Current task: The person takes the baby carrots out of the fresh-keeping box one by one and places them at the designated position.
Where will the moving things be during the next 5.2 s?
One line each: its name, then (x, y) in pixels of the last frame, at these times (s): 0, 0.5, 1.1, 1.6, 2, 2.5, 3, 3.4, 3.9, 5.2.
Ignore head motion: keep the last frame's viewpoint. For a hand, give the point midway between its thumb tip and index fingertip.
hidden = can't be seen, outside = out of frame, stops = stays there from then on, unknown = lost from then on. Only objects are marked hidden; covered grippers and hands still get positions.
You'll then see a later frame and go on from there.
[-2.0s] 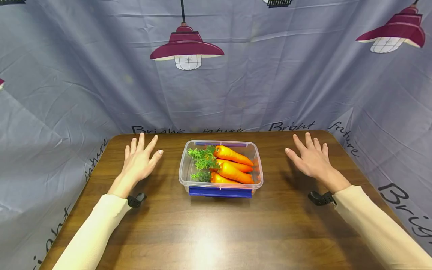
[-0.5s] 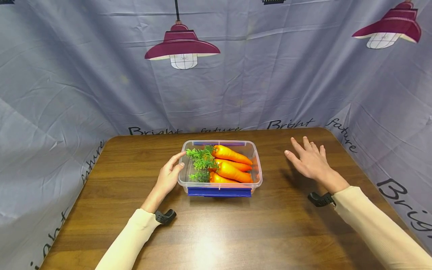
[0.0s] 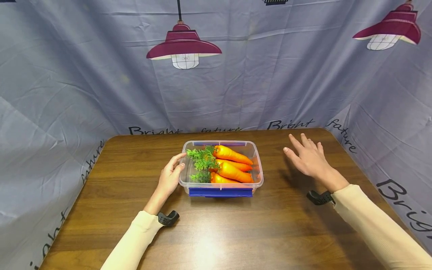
orange toy carrot with green top: (232, 155) (232, 155) (232, 155) (232, 155) (227, 153) (227, 150) (247, 134) (265, 141) (269, 158) (268, 159)
right hand: (292, 141) (275, 142) (245, 142) (232, 150) (231, 152) (231, 149) (254, 126) (273, 132) (276, 150) (275, 154)

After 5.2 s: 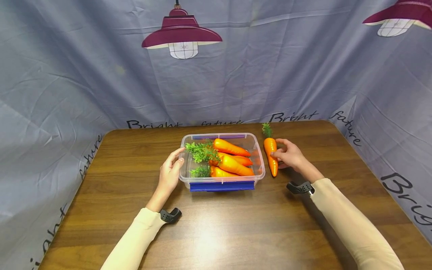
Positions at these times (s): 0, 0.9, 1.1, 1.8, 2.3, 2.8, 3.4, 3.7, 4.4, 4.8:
orange toy carrot with green top: (234, 166) (234, 166) (234, 166) (234, 166) (234, 166) (232, 165) (232, 166) (231, 164) (255, 141) (280, 140)
right hand: (278, 148) (279, 148) (282, 148) (280, 134) (251, 140) (233, 161) (234, 166) (233, 164) (260, 127) (287, 129)

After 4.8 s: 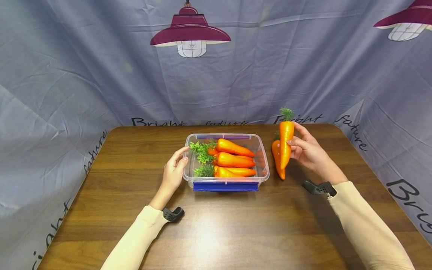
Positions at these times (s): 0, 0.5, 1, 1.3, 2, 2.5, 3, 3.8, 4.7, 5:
orange toy carrot with green top: (286, 143) (295, 154) (292, 158) (288, 157) stops
right hand: (294, 132) (300, 143) (297, 149) (295, 149) (293, 147) (298, 144) (284, 133) (235, 150) (230, 160) (229, 160)

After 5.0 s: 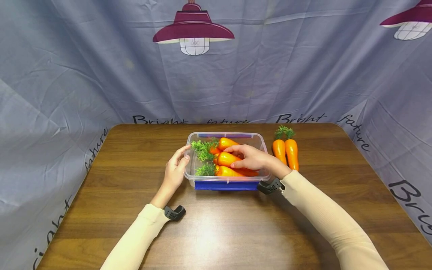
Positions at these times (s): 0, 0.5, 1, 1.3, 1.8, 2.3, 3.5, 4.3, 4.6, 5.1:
red-orange toy carrot with green top: (233, 160) (240, 150) (261, 141) (285, 142) (311, 153) (307, 159) (304, 158) (308, 158) stops
right hand: (231, 159) (241, 137) (265, 127) (290, 128) (313, 140) (312, 147) (310, 146) (284, 133) (257, 139) (232, 163)

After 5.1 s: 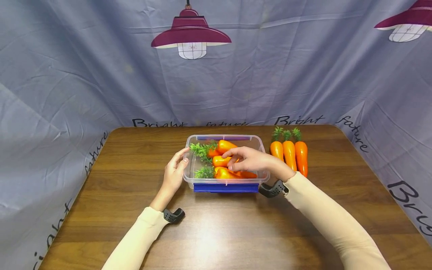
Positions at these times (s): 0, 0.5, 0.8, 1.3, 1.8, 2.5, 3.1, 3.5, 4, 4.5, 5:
orange toy carrot with green top: (227, 175) (225, 174) (225, 175) (226, 175) (227, 174) (237, 158) (242, 153) (273, 147) (317, 153) (318, 160) (311, 158)
right hand: (230, 165) (228, 171) (230, 173) (231, 174) (231, 174) (236, 142) (243, 139) (276, 130) (324, 141) (326, 149) (321, 151)

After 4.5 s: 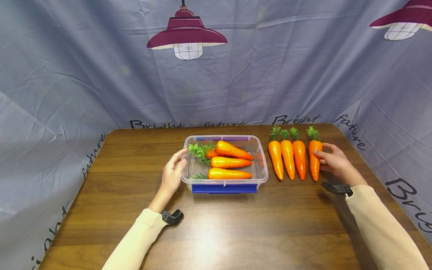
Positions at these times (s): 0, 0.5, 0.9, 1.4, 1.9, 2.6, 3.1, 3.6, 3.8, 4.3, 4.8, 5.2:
orange toy carrot with green top: (228, 174) (228, 174) (228, 174) (228, 174) (228, 174) (228, 174) (219, 176) (219, 177) (218, 177) (224, 169) (235, 150) (274, 151)
right hand: (323, 148) (318, 150) (319, 150) (320, 141) (281, 134) (226, 162) (221, 175) (220, 177) (219, 176) (219, 162) (238, 138) (278, 139)

